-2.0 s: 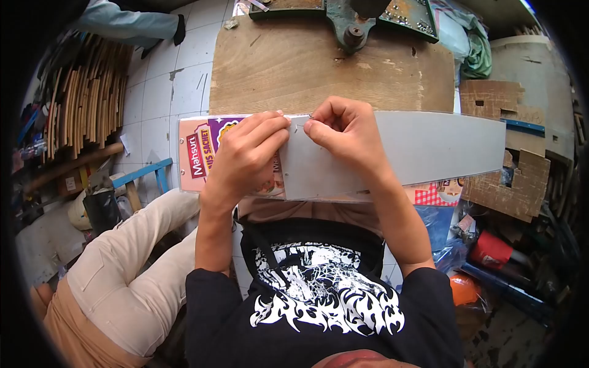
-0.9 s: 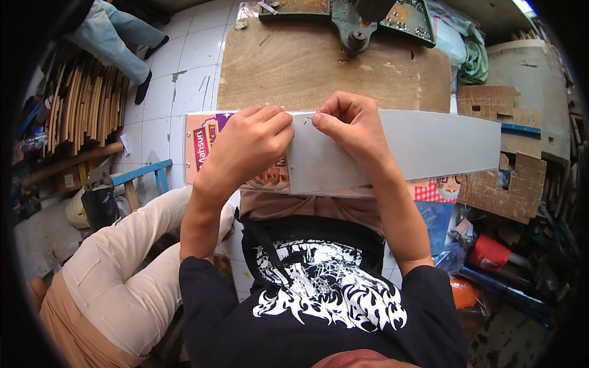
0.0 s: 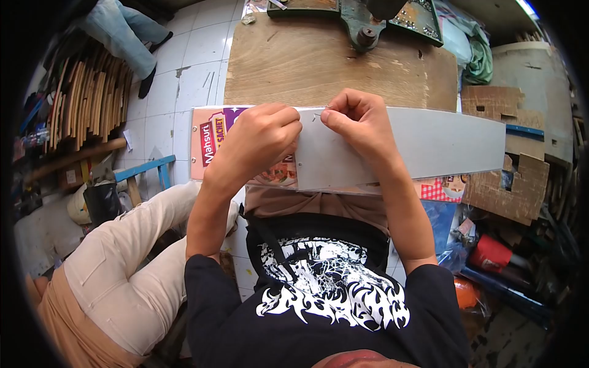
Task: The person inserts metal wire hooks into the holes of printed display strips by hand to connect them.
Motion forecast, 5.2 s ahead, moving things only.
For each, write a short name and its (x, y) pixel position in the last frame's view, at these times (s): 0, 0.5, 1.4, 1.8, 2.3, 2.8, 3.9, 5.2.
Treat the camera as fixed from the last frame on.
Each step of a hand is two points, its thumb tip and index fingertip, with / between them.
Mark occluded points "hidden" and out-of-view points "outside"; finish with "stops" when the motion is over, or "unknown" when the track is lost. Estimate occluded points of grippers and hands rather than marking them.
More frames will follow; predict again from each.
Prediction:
left hand: (289, 139)/(292, 129) (286, 139)/(283, 143) (289, 134)/(293, 128) (291, 133)/(296, 125) (293, 122)/(300, 118) (294, 142)/(305, 132) (303, 132)/(307, 123) (297, 130)/(306, 116)

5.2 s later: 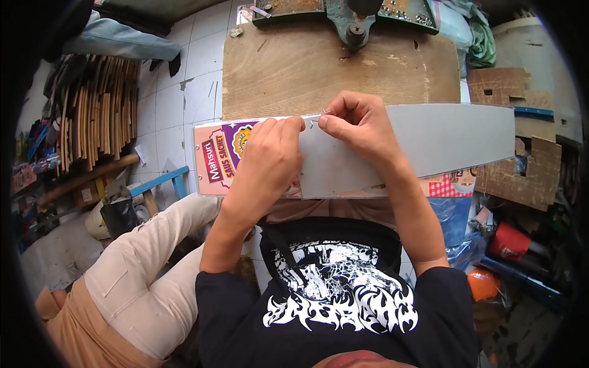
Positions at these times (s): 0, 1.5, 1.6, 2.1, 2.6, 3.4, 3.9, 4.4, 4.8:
printed display strip with grey back: (411, 144) (418, 147) (418, 147) (417, 150) (414, 148) (401, 142) (386, 135) (380, 136) (388, 139)
small metal wire hooks: (320, 118) (324, 114) (325, 115) (325, 114) (325, 114) (325, 113) (302, 137) (299, 136) (309, 122)
left hand: (293, 141)/(300, 127) (287, 145)/(290, 138) (285, 146)/(290, 138) (279, 147)/(282, 142) (288, 148)/(287, 147) (262, 120)/(265, 102) (293, 151)/(291, 129) (292, 149)/(290, 129) (288, 147)/(289, 131)
right hand: (319, 120)/(325, 123) (324, 118)/(328, 121) (324, 118)/(328, 121) (323, 119)/(327, 122) (324, 118)/(328, 121) (322, 116)/(327, 119) (310, 139)/(312, 135) (306, 138)/(308, 133) (313, 123)/(320, 122)

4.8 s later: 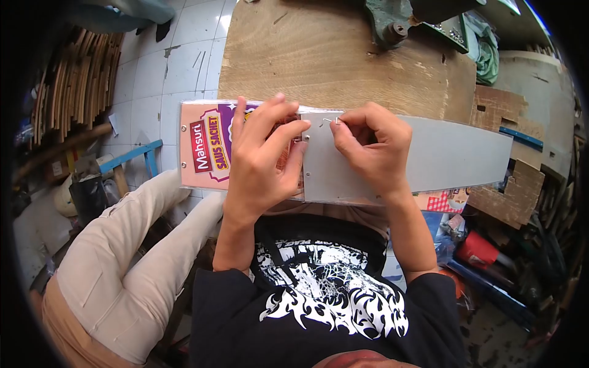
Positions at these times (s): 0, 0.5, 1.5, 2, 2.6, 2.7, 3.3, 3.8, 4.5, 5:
printed display strip with grey back: (414, 157) (427, 162) (430, 167) (428, 166) (430, 169) (429, 167) (438, 171) (433, 167) (427, 163) (427, 160)
small metal wire hooks: (332, 121) (337, 122) (342, 122) (344, 120) (364, 114) (364, 113) (384, 122) (357, 135) (333, 138) (332, 142)
left hand: (300, 145)/(307, 127) (306, 140)/(311, 114) (272, 107)/(274, 73) (300, 122)/(308, 105) (307, 150)/(323, 118) (311, 150)/(324, 112) (331, 157)/(323, 105) (330, 167)/(329, 134) (314, 161)/(313, 126) (316, 153)/(310, 132)
right hand: (337, 123)/(345, 124) (343, 127)/(349, 125) (346, 129)/(349, 128) (345, 127)/(348, 125) (364, 118)/(366, 119) (364, 117)/(365, 118) (384, 127)/(385, 125) (354, 142)/(365, 131) (339, 144)/(347, 141) (337, 147)/(344, 141)

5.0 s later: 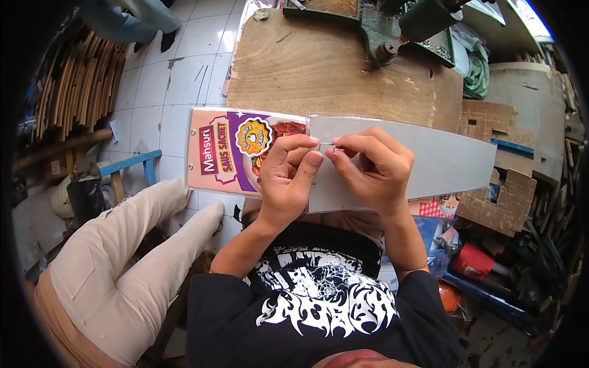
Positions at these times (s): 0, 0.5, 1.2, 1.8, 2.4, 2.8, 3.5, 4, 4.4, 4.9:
small metal wire hooks: (330, 145) (324, 147) (338, 135) (329, 133) (325, 139) (329, 136) (328, 136) (324, 139) (326, 139) (354, 141)
left hand: (316, 156)/(311, 137) (307, 155)/(307, 150) (294, 147)/(300, 141) (313, 160)/(313, 126) (313, 159)/(311, 127) (314, 162)/(314, 127) (314, 159)/(314, 127) (314, 160)/(314, 126) (314, 165)/(311, 125) (308, 150)/(320, 135)
right hand: (335, 150)/(341, 144) (327, 156)/(333, 147) (339, 142)/(346, 136) (335, 140)/(342, 135) (334, 147)/(334, 139) (335, 144)/(341, 138) (332, 144)/(339, 140) (335, 153)/(335, 142) (335, 145)/(343, 146) (350, 142)/(358, 143)

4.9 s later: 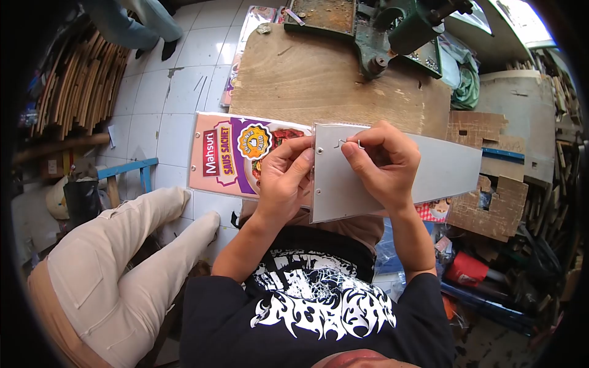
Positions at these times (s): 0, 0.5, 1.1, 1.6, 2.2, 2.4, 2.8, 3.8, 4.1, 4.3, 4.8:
printed display strip with grey back: (410, 170) (416, 172) (415, 171) (413, 170) (411, 168) (412, 168) (413, 173) (416, 176) (429, 185) (426, 164) (411, 157)
small metal wire hooks: (348, 143) (345, 147) (332, 155) (331, 156) (330, 153) (328, 153) (327, 161) (437, 181) (494, 229) (500, 256) (419, 207)
left hand: (306, 152)/(318, 139) (309, 157)/(305, 139) (310, 157)/(300, 139) (309, 160)/(295, 145) (308, 161)/(316, 143) (308, 162)/(316, 143) (313, 166)/(317, 149) (328, 182)/(343, 164) (345, 176)/(355, 173) (339, 166)/(335, 157) (326, 171)/(329, 144)
right hand: (345, 144)/(352, 145) (345, 149)/(352, 148) (338, 161)/(345, 159) (337, 162)/(343, 159) (338, 159)/(341, 154) (337, 162)/(342, 160) (336, 168)/(348, 171) (438, 180)/(437, 172) (493, 231)/(492, 220) (502, 260)/(504, 244) (410, 217)/(412, 201)

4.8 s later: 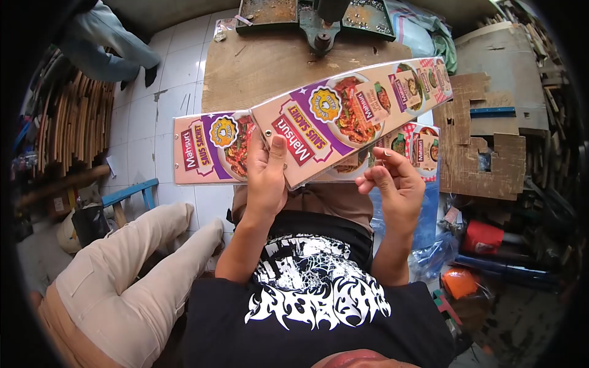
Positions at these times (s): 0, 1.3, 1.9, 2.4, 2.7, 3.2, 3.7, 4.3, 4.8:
printed display strip with grey back: (359, 108) (340, 86) (338, 86) (339, 86) (337, 85) (335, 84) (342, 84) (345, 86) (344, 90)
small metal wire hooks: (384, 156) (293, 127) (295, 128) (294, 128) (293, 130) (288, 137) (306, 122) (314, 128) (303, 139)
left hand: (276, 136)/(280, 116) (283, 139)/(281, 108) (284, 140)/(281, 108) (284, 140)/(281, 108) (284, 141)/(281, 109) (282, 140)/(278, 108) (283, 140)/(288, 127) (279, 135)/(292, 118) (296, 157)/(293, 119)
right hand: (376, 167)/(375, 152) (299, 134)/(299, 122) (299, 133)/(301, 121) (299, 134)/(300, 122) (301, 135)/(298, 122) (301, 143)/(292, 126) (305, 131)/(302, 112) (313, 135)/(311, 117) (308, 145)/(305, 133)

